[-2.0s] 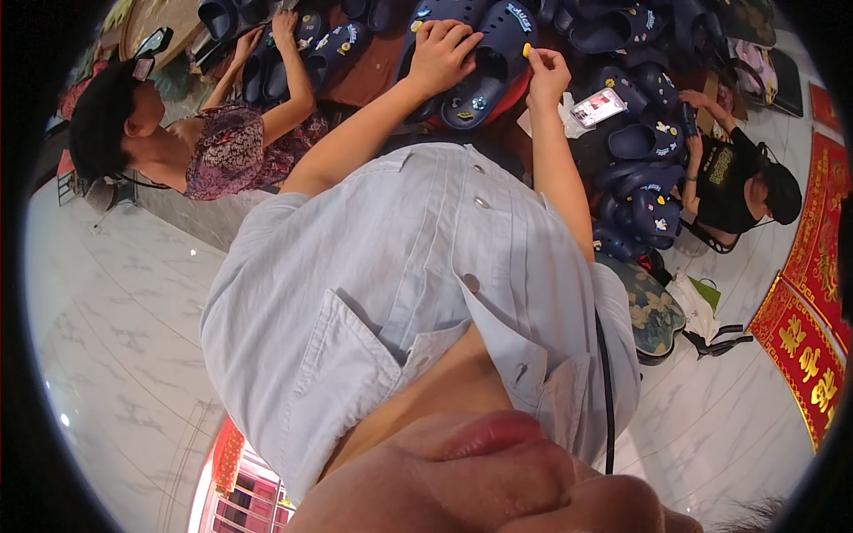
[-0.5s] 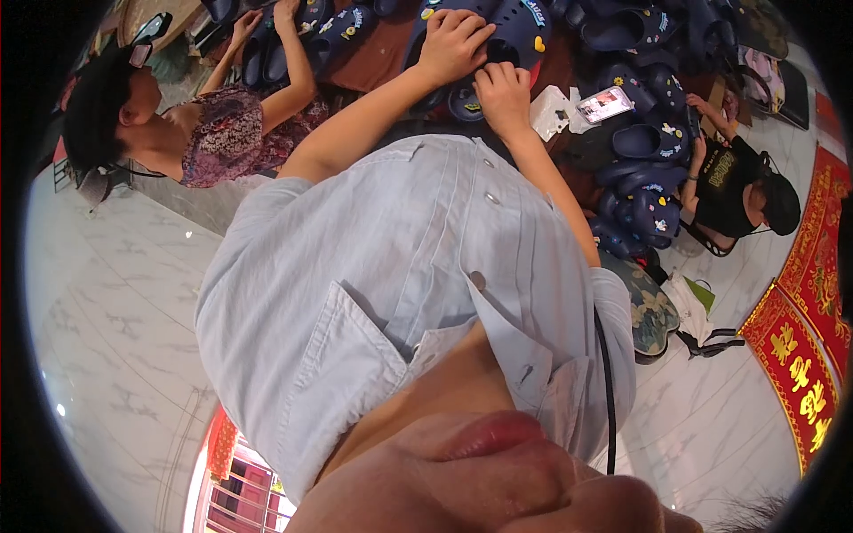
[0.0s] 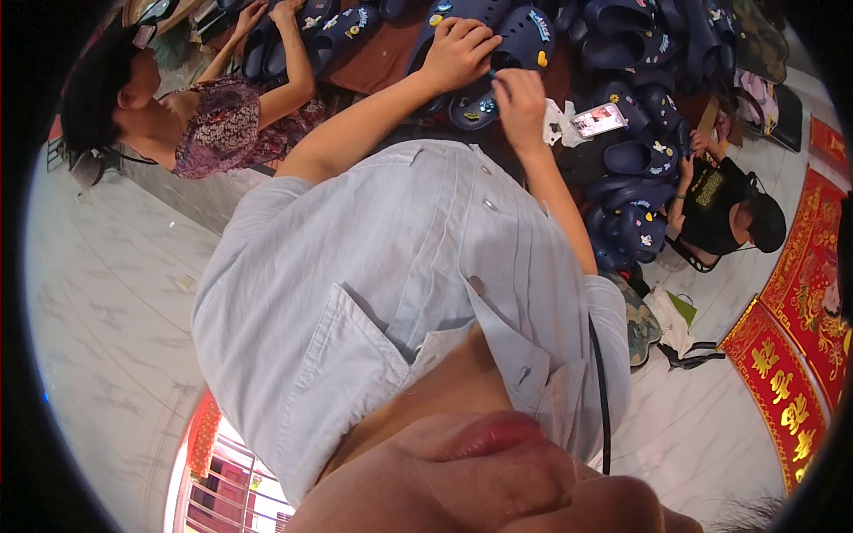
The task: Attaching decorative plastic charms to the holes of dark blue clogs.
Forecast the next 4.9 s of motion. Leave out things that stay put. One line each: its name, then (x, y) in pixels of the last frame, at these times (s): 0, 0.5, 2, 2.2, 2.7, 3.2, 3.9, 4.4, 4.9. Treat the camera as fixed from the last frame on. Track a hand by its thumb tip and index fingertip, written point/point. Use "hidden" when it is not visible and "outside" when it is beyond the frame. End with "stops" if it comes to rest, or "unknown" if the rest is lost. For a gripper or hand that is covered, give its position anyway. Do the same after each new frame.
small blue flower charm: (487, 105) (487, 105) hidden hidden (540, 70) (534, 69) (533, 66) hidden hidden
small yellow charm: (473, 116) (473, 116) (473, 116) (473, 116) (473, 116) (473, 116) (473, 116) (494, 90) (516, 62)
right hand: (497, 84)/(500, 75) (527, 28)/(528, 19) (492, 106)/(489, 98) (490, 102)/(489, 97) (541, 77)/(548, 74) (532, 84)/(543, 73) (537, 84)/(539, 66) (474, 118)/(471, 109) (520, 71)/(522, 63)

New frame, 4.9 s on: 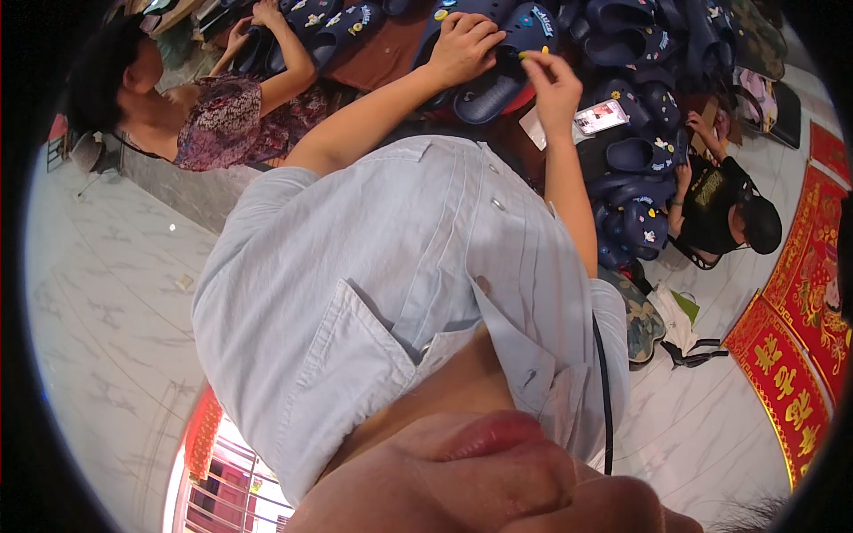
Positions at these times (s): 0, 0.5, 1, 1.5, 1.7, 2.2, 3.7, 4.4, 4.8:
small yellow charm: (522, 55) (509, 27) hidden hidden hidden hidden hidden hidden hidden
left hand: (492, 55)/(507, 36) (492, 56)/(500, 42) (493, 57)/(500, 43) (493, 57)/(500, 45) (493, 59)/(500, 46) (468, 41)/(482, 26) (440, 29)/(458, 7) (443, 31)/(461, 9) (433, 38)/(446, 7)
right hand: (525, 65)/(528, 57) (513, 32)/(513, 26) (518, 30)/(510, 26) (527, 40)/(514, 33) (527, 40)/(513, 34) (539, 91)/(532, 75) (499, 13)/(503, 8) (508, 25)/(494, 16) (584, 61)/(582, 51)

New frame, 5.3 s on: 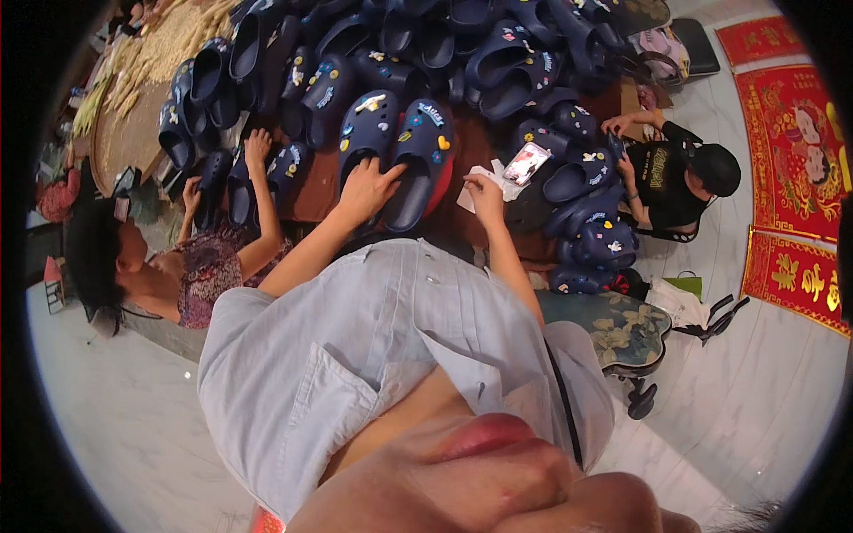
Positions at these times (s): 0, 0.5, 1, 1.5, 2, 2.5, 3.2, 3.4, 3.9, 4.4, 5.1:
dark blue clog: (367, 149) (381, 121) outside hidden hidden hidden hidden hidden hidden hidden hidden
dark blue clog: (417, 163) (430, 138) (468, 4) (450, 5) hidden hidden hidden hidden hidden hidden hidden
dark blue clog: (500, 53) (500, 53) (500, 53) (500, 53) (500, 53) (486, 67) (478, 115) (425, 128) (382, 164) (387, 174) (384, 174)
dark blue clog: (522, 84) (522, 84) (522, 84) (522, 84) (522, 84) (510, 89) (518, 104) (468, 113) (434, 156) stops
yellow heart charm: (444, 143) (459, 110) hidden hidden hidden hidden hidden hidden hidden hidden hidden
small blue flower charm: (414, 121) (433, 88) hidden hidden hidden hidden hidden hidden hidden hidden hidden
left hand: (398, 185)/(407, 164) (411, 136)/(406, 133) outside outside outside (362, 180)/(366, 156) (358, 169)/(362, 144) (378, 148)/(370, 120) (377, 168)/(355, 148) (373, 189)/(358, 154) (375, 174)/(370, 153)
right hand: (470, 185)/(466, 179) (496, 216)/(494, 211) (506, 231)/(504, 227) (512, 237)/(512, 233) (494, 141)/(496, 117) (490, 65)/(505, 60) (502, 120)/(503, 107) (451, 132)/(453, 111) (419, 188)/(406, 168) (476, 177)/(479, 146) (458, 139)/(469, 147)

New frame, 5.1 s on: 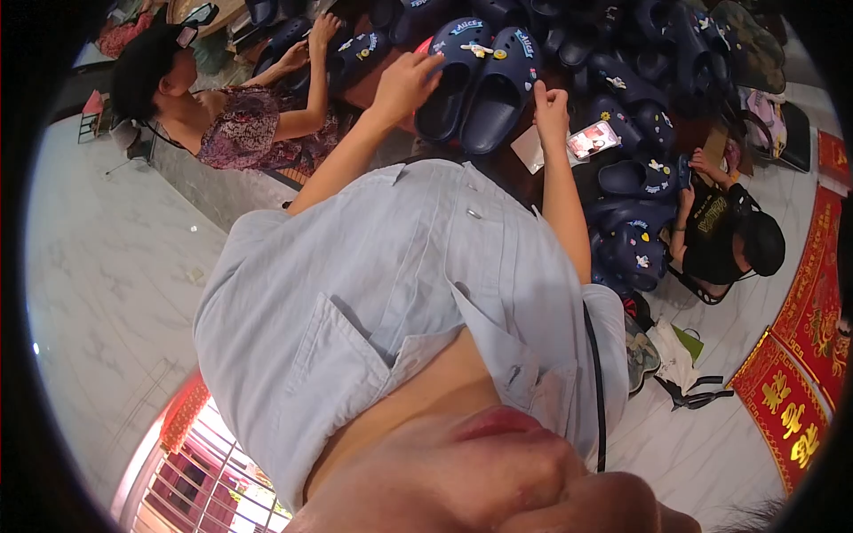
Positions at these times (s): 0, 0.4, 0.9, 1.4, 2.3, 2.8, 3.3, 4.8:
left hand: (442, 80)/(445, 58) (482, 109)/(493, 90) (481, 107)/(493, 89) (479, 107)/(490, 89) (482, 109)/(492, 91) (481, 110)/(492, 91) (478, 110)/(487, 92) (476, 105)/(490, 89)
right hand: (536, 84)/(545, 98) (529, 75)/(538, 86) (536, 79)/(538, 85) (523, 90)/(525, 92) (544, 67)/(546, 75) (548, 71)/(542, 80) (539, 76)/(538, 83) (530, 46)/(540, 45)

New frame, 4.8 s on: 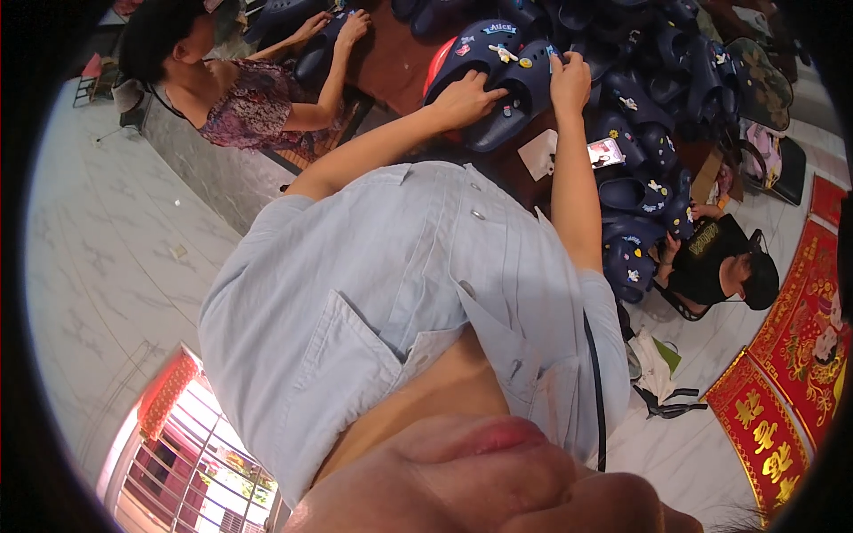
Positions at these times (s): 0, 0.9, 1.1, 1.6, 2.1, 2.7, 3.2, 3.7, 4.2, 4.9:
round yellow flower charm: (525, 63) (525, 63) (525, 63) (525, 63) (513, 62) (504, 115) stops
blue Alice lettering charm: (552, 53) (544, 60) (546, 59) (500, 112) (489, 127) stops
right hand: (553, 57)/(563, 57) (541, 63)/(547, 62) (542, 62)/(548, 62) (505, 109)/(507, 103) (512, 66)/(523, 61) (511, 59)/(525, 58) (508, 96)/(509, 93) (508, 62)/(498, 48) (503, 63)/(508, 52) (499, 91)/(501, 81)

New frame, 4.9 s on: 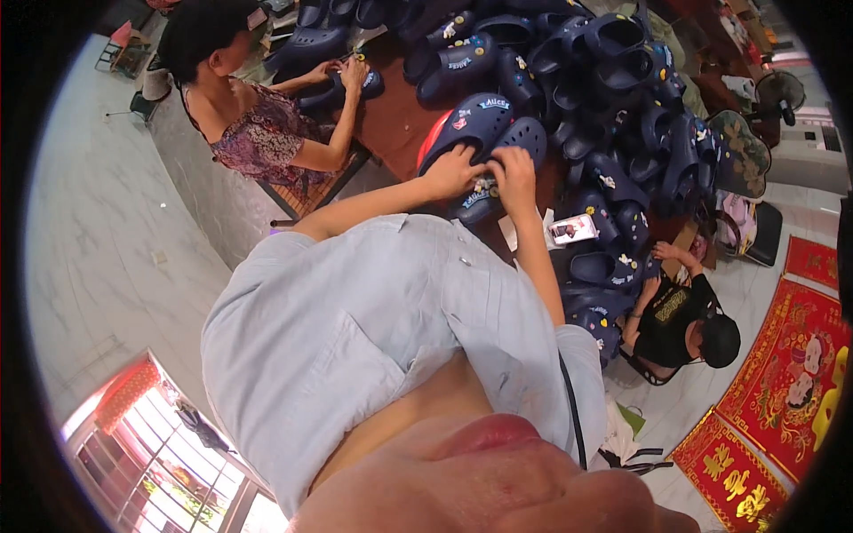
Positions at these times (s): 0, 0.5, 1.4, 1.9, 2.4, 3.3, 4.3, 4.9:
blue Alice lettering charm: (494, 104) (491, 107) (479, 183) hidden hidden hidden hidden hidden
small pink charm: (458, 124) (458, 124) (458, 124) (458, 120) (458, 118) (462, 122) hidden (441, 167)
left hand: (473, 185)/(489, 168) (476, 184)/(487, 172) (457, 159)/(459, 151) (469, 121)/(449, 124) (462, 119)/(454, 120) (473, 125)/(461, 129) (449, 178)/(442, 169) (477, 110)/(461, 100)
right hand: (492, 165)/(496, 156) (492, 112)/(493, 101) (481, 187)/(488, 180) (473, 145)/(484, 122) stops

